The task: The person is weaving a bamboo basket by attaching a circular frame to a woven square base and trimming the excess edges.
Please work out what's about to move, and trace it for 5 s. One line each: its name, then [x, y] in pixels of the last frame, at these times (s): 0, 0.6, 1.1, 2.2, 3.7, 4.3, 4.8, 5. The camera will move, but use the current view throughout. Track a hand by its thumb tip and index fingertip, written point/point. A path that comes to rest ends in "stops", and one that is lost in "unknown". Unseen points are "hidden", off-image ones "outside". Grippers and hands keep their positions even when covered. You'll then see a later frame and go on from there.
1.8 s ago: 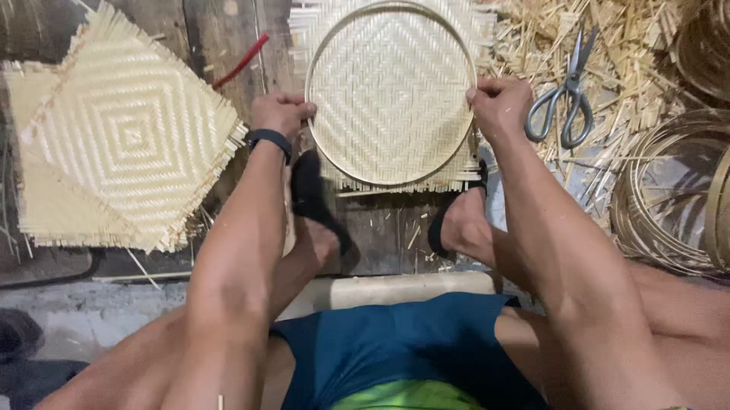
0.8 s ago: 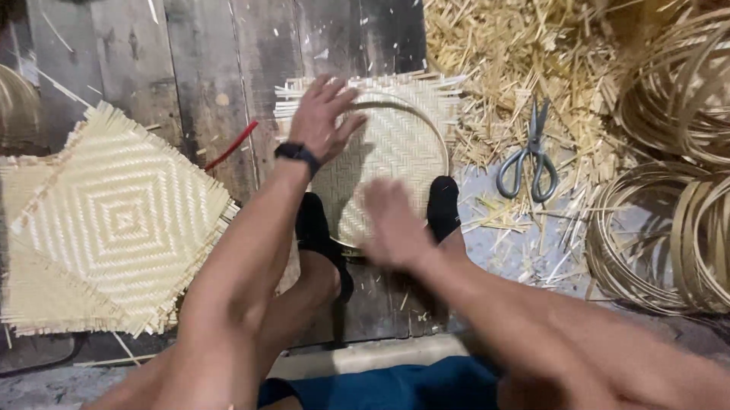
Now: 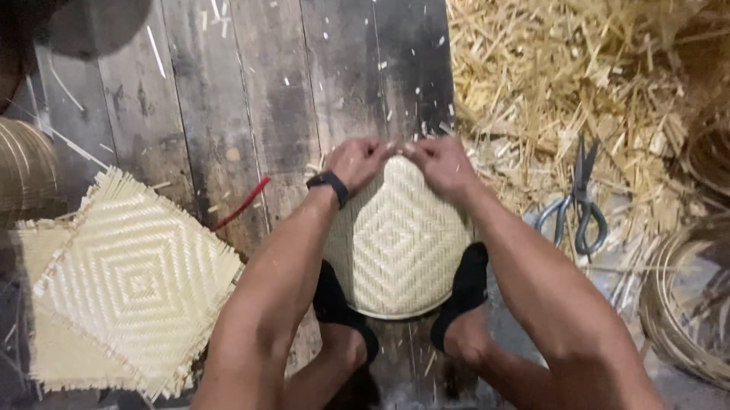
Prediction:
woven bamboo mat: [394, 236] [386, 236] [378, 244] [417, 222] [396, 242] [395, 247] [393, 254] [393, 256]
thin bamboo hoop: [395, 233] [387, 237] [379, 247] [420, 235] [399, 240] [398, 246] [396, 255] [395, 257]
round wooden mold: hidden hidden hidden [415, 199] [399, 238] [398, 246] [396, 255] [395, 257]
large gray scissors: [578, 198] [578, 198] [578, 198] [578, 198] [501, 226] [475, 213] [486, 222] [488, 216]
left hand: [393, 144]/[382, 166] [366, 152]/[356, 154] [316, 173]/[320, 172] [285, 210]/[304, 205] [423, 267]/[426, 215] [394, 298]/[435, 251] [429, 283]/[403, 233] [420, 297]/[409, 239]
right hand: [406, 146]/[400, 165] [438, 163]/[437, 186] [436, 177]/[443, 185] [563, 209]/[534, 187] [487, 238]/[507, 222] [485, 230]/[498, 214] [486, 232]/[496, 216] [476, 229]/[503, 212]

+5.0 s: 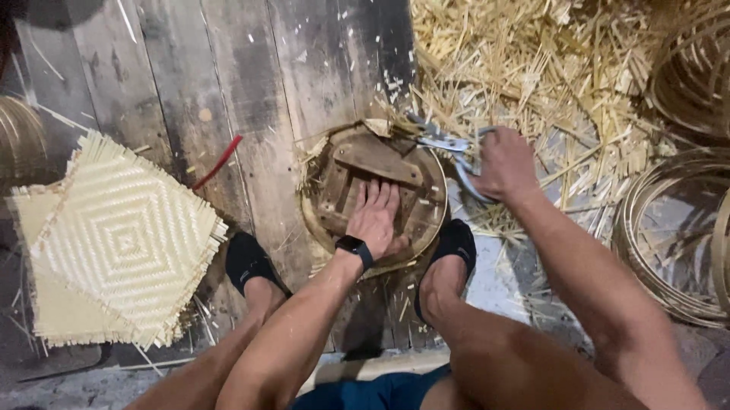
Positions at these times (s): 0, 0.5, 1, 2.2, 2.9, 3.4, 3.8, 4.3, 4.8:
woven bamboo mat: [373, 196] [366, 194] [357, 192] [363, 188] [365, 193] [368, 180] [367, 188] stops
large gray scissors: [463, 147] [433, 141] [432, 138] [560, 111] [480, 199] [481, 191] [484, 200] [508, 199] [515, 197]
left hand: [404, 237]/[391, 180] [368, 226]/[386, 196] [405, 200]/[363, 155] [402, 237]/[404, 187] [418, 183]/[363, 169] [428, 194]/[383, 166] [499, 200]/[480, 175] [474, 209]/[458, 164] [438, 175]/[398, 164]
right hand: [461, 166]/[489, 147] [450, 152]/[469, 142] [458, 159]/[478, 157] [531, 119]/[525, 143] [477, 212]/[493, 207] [478, 208]/[494, 188] [472, 242]/[468, 212] [491, 215]/[486, 210] [502, 218]/[516, 198]

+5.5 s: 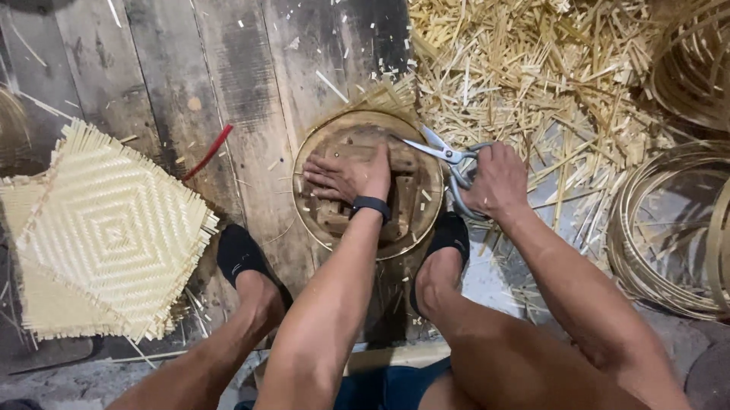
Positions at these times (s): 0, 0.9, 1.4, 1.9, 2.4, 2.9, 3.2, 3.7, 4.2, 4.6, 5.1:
woven bamboo mat: [368, 179] hidden hidden hidden hidden hidden hidden hidden [339, 145] [341, 197] outside
thin bamboo hoop: [368, 186] [368, 192] [371, 193] [379, 192] [384, 198] [384, 194] [376, 191] [376, 189] [349, 158] [341, 197] outside
round wooden mold: [368, 187] [369, 193] [372, 194] [377, 194] [382, 201] [382, 196] [379, 189] [383, 183] [382, 149] [460, 184] [439, 177]
large gray scissors: [454, 158] [459, 147] [450, 138] [515, 122] [532, 129] stops
left hand: [379, 142]/[304, 160] [412, 167]/[335, 145] [427, 192]/[363, 143] [386, 127]/[374, 109] [418, 130]/[404, 130] [318, 159]/[316, 162] [308, 180]/[305, 182] [345, 240]/[340, 238] [344, 208]/[315, 189] [319, 244]/[318, 241] [288, 181]/[233, 138]
right hand: [452, 179]/[483, 161] [476, 160]/[492, 152] [452, 160]/[485, 136] [509, 158]/[546, 135] [446, 193]/[450, 196] [447, 204]/[449, 201] [449, 175]/[450, 170] [448, 215]/[454, 214] [369, 192]/[371, 162] [516, 202]/[488, 195] [495, 181]/[455, 154]

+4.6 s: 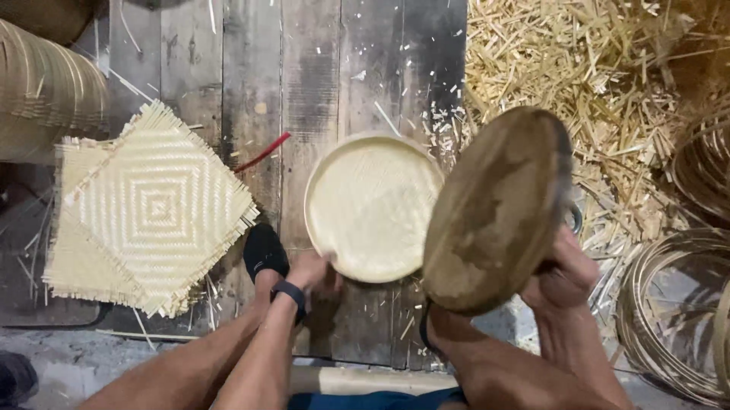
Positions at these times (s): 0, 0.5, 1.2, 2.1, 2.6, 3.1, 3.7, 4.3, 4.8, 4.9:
woven bamboo mat: [375, 208] outside outside outside outside outside outside outside outside hidden
thin bamboo hoop: [375, 208] outside outside outside outside outside outside outside outside hidden
round wooden mold: [496, 211] [474, 204] [398, 194] [379, 182] [365, 173] hidden hidden hidden hidden hidden
woven bamboo mat: [159, 208] [159, 208] [276, 117] [381, 185] [393, 180] [384, 185] [377, 176] [392, 183] stops
thin bamboo hoop: hidden hidden hidden hidden hidden hidden outside outside outside [636, 282]
left hand: [332, 254]/[331, 252] [326, 186]/[290, 137] [299, 197]/[306, 175] [316, 204]/[304, 201] [334, 217]/[336, 209] [318, 193]/[302, 190] [313, 187]/[272, 157] [284, 161]/[259, 149] [620, 388]/outside [486, 215]/[491, 187]
right hand: [540, 236]/[516, 227] [522, 217]/[488, 189] [467, 220]/[453, 213] [380, 230]/[380, 196] [379, 227]/[382, 192] [519, 213]/[550, 177] outside outside outside outside

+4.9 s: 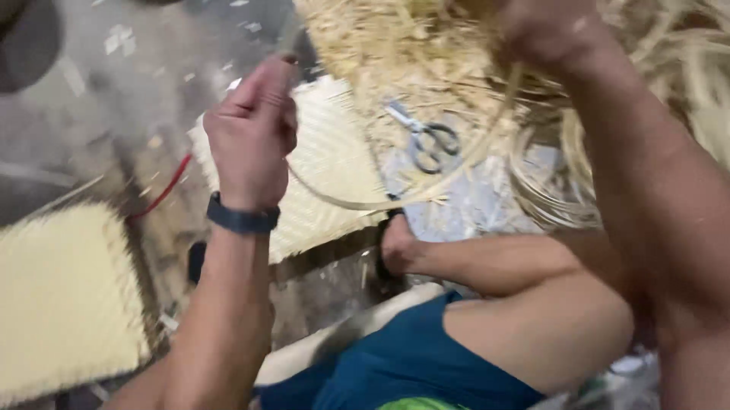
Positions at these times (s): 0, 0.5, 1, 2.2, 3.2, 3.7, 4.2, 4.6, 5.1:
woven bamboo mat: [291, 171] [291, 171] [291, 171] [291, 171] [291, 182] [300, 191] [299, 194] [296, 190] [296, 187]
thin bamboo hoop: [399, 91] [297, 136] [274, 161] [297, 182] [298, 187] [301, 191] [299, 195] [297, 191] [296, 188]
left hand: [303, 83]/[304, 74] [194, 159]/[219, 163] [189, 179]/[197, 176] [238, 210]/[233, 203] [269, 125]/[271, 122] [275, 128]/[277, 140] [251, 145]/[252, 155] [240, 145]/[247, 165] [227, 168]/[218, 167]
right hand: [457, 23]/[457, 22] [391, 73]/[376, 97] [339, 135]/[343, 122] [352, 152]/[357, 148] [285, 253]/[275, 214] [291, 121]/[296, 130] [317, 124]/[326, 139] [285, 218]/[277, 188] [291, 245]/[280, 230]

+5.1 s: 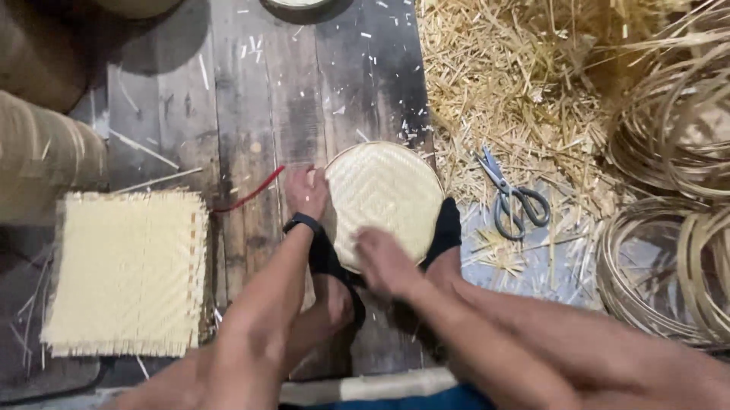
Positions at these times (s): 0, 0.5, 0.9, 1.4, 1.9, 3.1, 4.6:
round wooden mold: hidden hidden hidden [384, 211] [374, 191] [379, 203] [380, 213]
large gray scissors: [505, 190] [505, 190] [505, 190] [505, 190] [502, 197] [446, 160] [464, 169]
woven bamboo mat: [381, 207] [374, 200] [386, 188] [384, 209] [375, 188] [380, 205] [379, 212]
thin bamboo hoop: [381, 208] [374, 201] [386, 185] [384, 212] [374, 191] [379, 204] [380, 212]
left hand: [319, 170]/[310, 166] [301, 182]/[303, 194] [287, 186]/[301, 177] [333, 179]/[305, 175] [418, 207]/[392, 168] [393, 243]/[420, 203] [388, 260]/[402, 218]
right hand: [363, 266]/[356, 248] [466, 196]/[474, 191] [474, 176]/[451, 179] [478, 209]/[489, 203] [507, 239]/[509, 232] [450, 192]/[471, 181] [461, 198]/[478, 192]

